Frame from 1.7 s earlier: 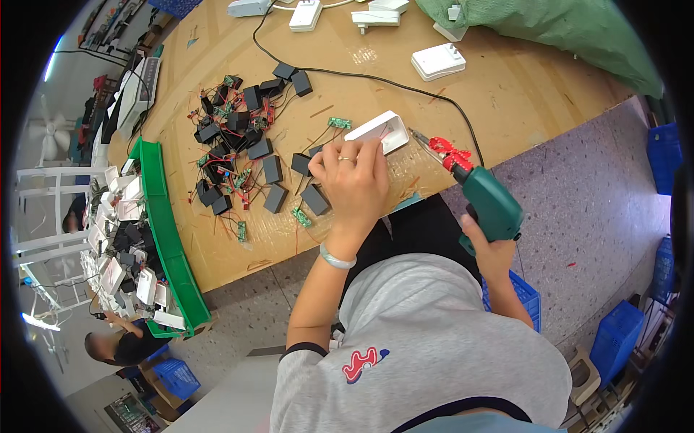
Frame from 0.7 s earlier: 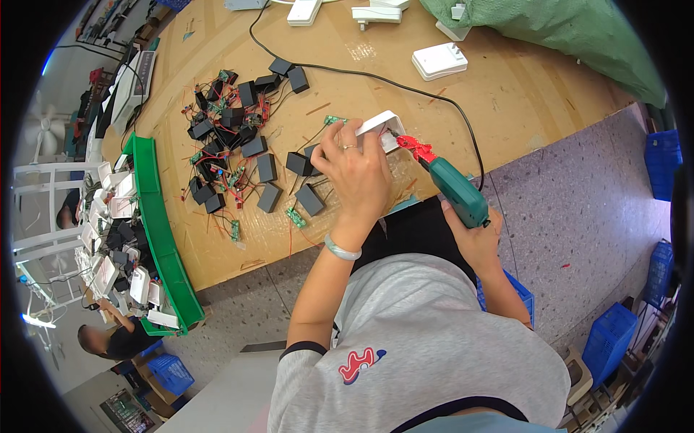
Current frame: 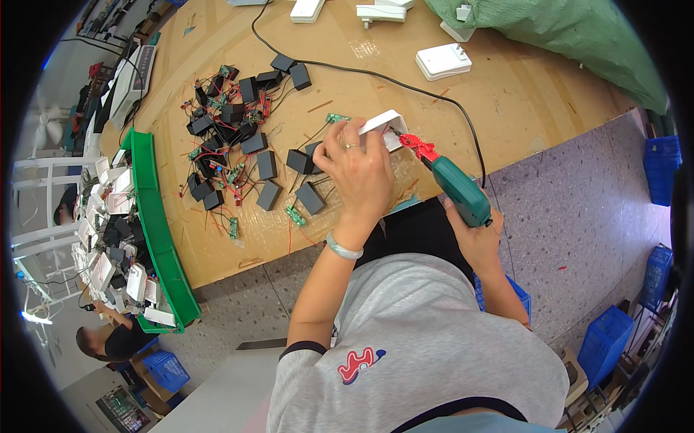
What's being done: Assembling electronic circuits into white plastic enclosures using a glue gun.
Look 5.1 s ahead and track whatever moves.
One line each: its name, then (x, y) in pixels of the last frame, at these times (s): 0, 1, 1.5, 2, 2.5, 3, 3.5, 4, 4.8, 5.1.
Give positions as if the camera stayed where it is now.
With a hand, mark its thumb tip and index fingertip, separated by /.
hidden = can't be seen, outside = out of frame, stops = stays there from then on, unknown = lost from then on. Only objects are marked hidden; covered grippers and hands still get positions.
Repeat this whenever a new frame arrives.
green soldering gun with red tie: (457, 185) (470, 192) (457, 184) (458, 186) (465, 186) (460, 184) (462, 183) (482, 193) (489, 196) (474, 196)
right hand: (448, 201)/(457, 195) (453, 211)/(459, 202) (448, 202)/(456, 193) (449, 202)/(457, 194) (452, 205)/(458, 194) (449, 202)/(457, 193) (450, 202)/(456, 193) (465, 210)/(471, 203) (469, 215)/(476, 207) (459, 216)/(465, 205)

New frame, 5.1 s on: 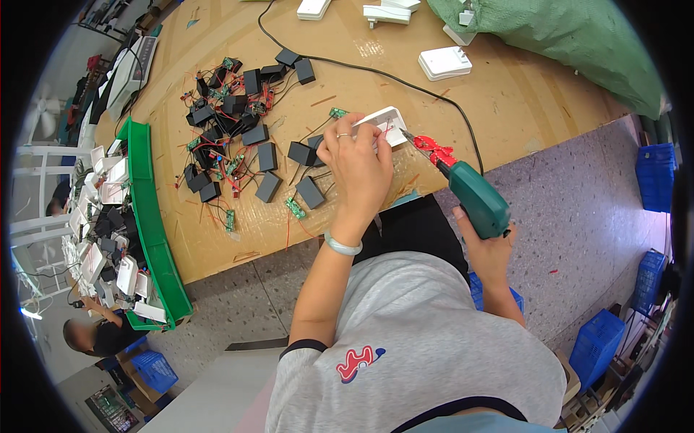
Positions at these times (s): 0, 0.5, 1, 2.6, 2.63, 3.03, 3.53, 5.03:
green soldering gun with red tie: (473, 193) (463, 185) (462, 185) (469, 190) (471, 191) (479, 195) (490, 196) (460, 195)

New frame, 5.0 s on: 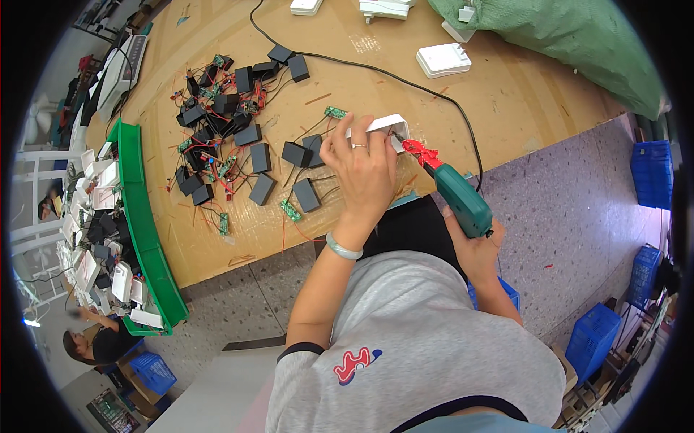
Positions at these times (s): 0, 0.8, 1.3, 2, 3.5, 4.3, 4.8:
green soldering gun with red tie: (459, 195) (466, 197) (480, 200) (497, 199) (516, 181) (555, 191) (535, 176)
white plastic enclosure: (444, 60) (444, 60) (444, 60) (444, 60) (444, 60) (422, 92) (392, 138)
left hand: (388, 143)/(382, 138) (389, 143)/(383, 140) (388, 142)/(382, 139) (377, 134)/(371, 134) (79, 285)/(78, 287) (417, 110)/(395, 93) (388, 145)/(381, 129)
right hand: (448, 210)/(454, 202) (452, 213)/(458, 205) (461, 216)/(467, 207) (475, 215)/(483, 204) (489, 193)/(495, 180) (531, 197)/(537, 187) (506, 187)/(514, 171)

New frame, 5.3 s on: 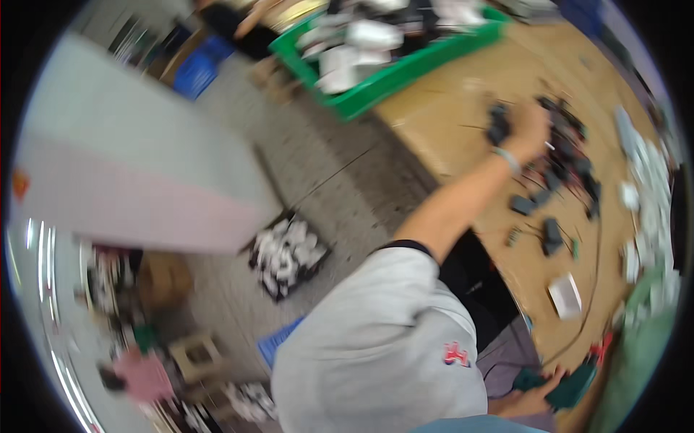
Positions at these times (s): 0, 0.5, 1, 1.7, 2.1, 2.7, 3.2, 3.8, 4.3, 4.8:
green soldering gun with red tie: (575, 383) (570, 389) (527, 380) (529, 353) (529, 352) (530, 350) (529, 349) (529, 359) (533, 353) (532, 350)
left hand: (542, 116)/(537, 119) (580, 120)/(579, 116) (557, 295)/(561, 294) (559, 288)/(561, 287) stops
right hand: (566, 341)/(572, 339) (554, 370)/(561, 371) (516, 369)/(521, 372) (518, 347)/(522, 349) unknown

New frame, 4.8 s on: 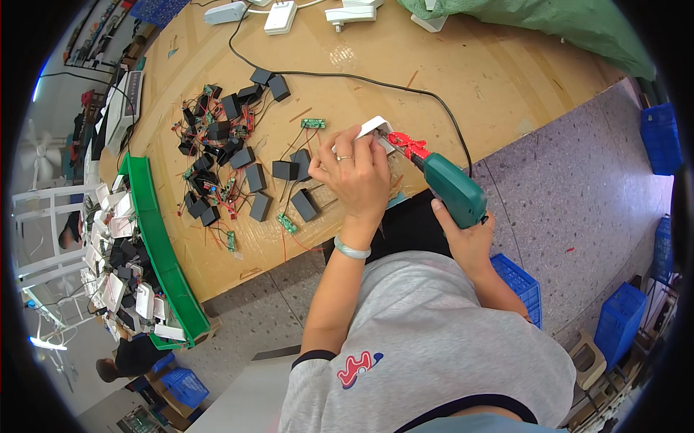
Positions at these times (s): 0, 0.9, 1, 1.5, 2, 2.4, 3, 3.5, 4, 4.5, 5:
green soldering gun with red tie: (450, 184) (466, 191) (465, 192) (474, 194) (479, 193) (490, 196) (462, 195) (455, 189) (455, 190) stops
white plastic enclosure: (373, 135) (374, 135) (374, 135) (363, 138) (351, 132) (353, 127) (371, 136) stops
left hand: (373, 142)/(368, 141) (372, 140)/(368, 139) (373, 140)/(368, 139) (365, 142)/(353, 133) (323, 154)/(312, 156) (355, 137)/(352, 137) (372, 149)/(366, 144) (374, 151)/(368, 147) stops
right hand: (435, 204)/(441, 192) (447, 212)/(454, 202) (448, 213)/(453, 203) (455, 215)/(464, 203) (459, 214)/(467, 202) (465, 218)/(475, 200) (445, 216)/(452, 205) (440, 208)/(447, 195) (439, 209)/(446, 196) unknown

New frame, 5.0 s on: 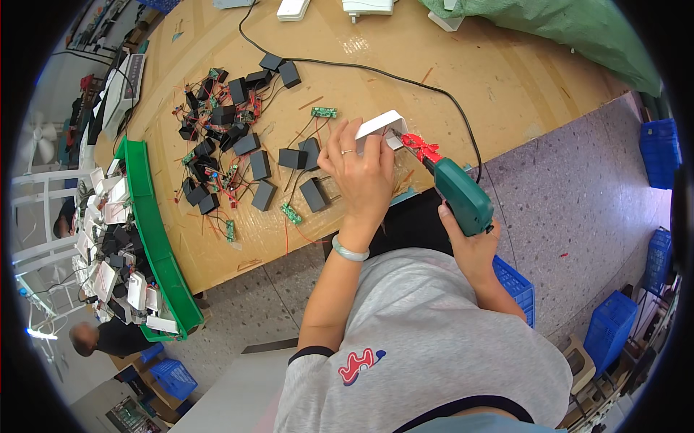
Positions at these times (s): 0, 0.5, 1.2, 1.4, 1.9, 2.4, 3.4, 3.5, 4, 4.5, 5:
green soldering gun with red tie: (459, 191) (466, 193) (508, 188) (523, 180) (508, 169) (525, 161) (537, 166) (540, 168) (542, 167) (551, 172) (547, 167)
white plastic enclosure: (382, 130) (381, 128) (349, 126) (231, 139) hidden hidden hidden hidden hidden hidden hidden
white plastic enclosure: (368, 6) (368, 6) (368, 6) (368, 6) (368, 6) (368, 6) (343, 99) (348, 133) (324, 118) (324, 118) (385, 120)
white plastic enclosure: hidden hidden outside outside outside outside (393, 35) (381, 35) stops
left hand: (385, 144)/(379, 144) (384, 143)/(378, 142) (347, 138)/(341, 137) (218, 155)/(227, 149) (83, 265)/(85, 271) (149, 135)/(139, 126) (364, 129)/(375, 113) (359, 124)/(369, 105) (438, 211)/(473, 160) (449, 171)/(450, 137) (369, 137)/(365, 98)
right hand: (443, 209)/(450, 198) (448, 212)/(456, 201) (483, 203)/(486, 196) (496, 194)/(499, 179) (486, 185)/(489, 170) (499, 172)/(504, 161) (512, 175)/(517, 164) (515, 178)/(519, 167) (512, 179)/(516, 166) (514, 187)/(520, 176) (518, 175)/(524, 163)

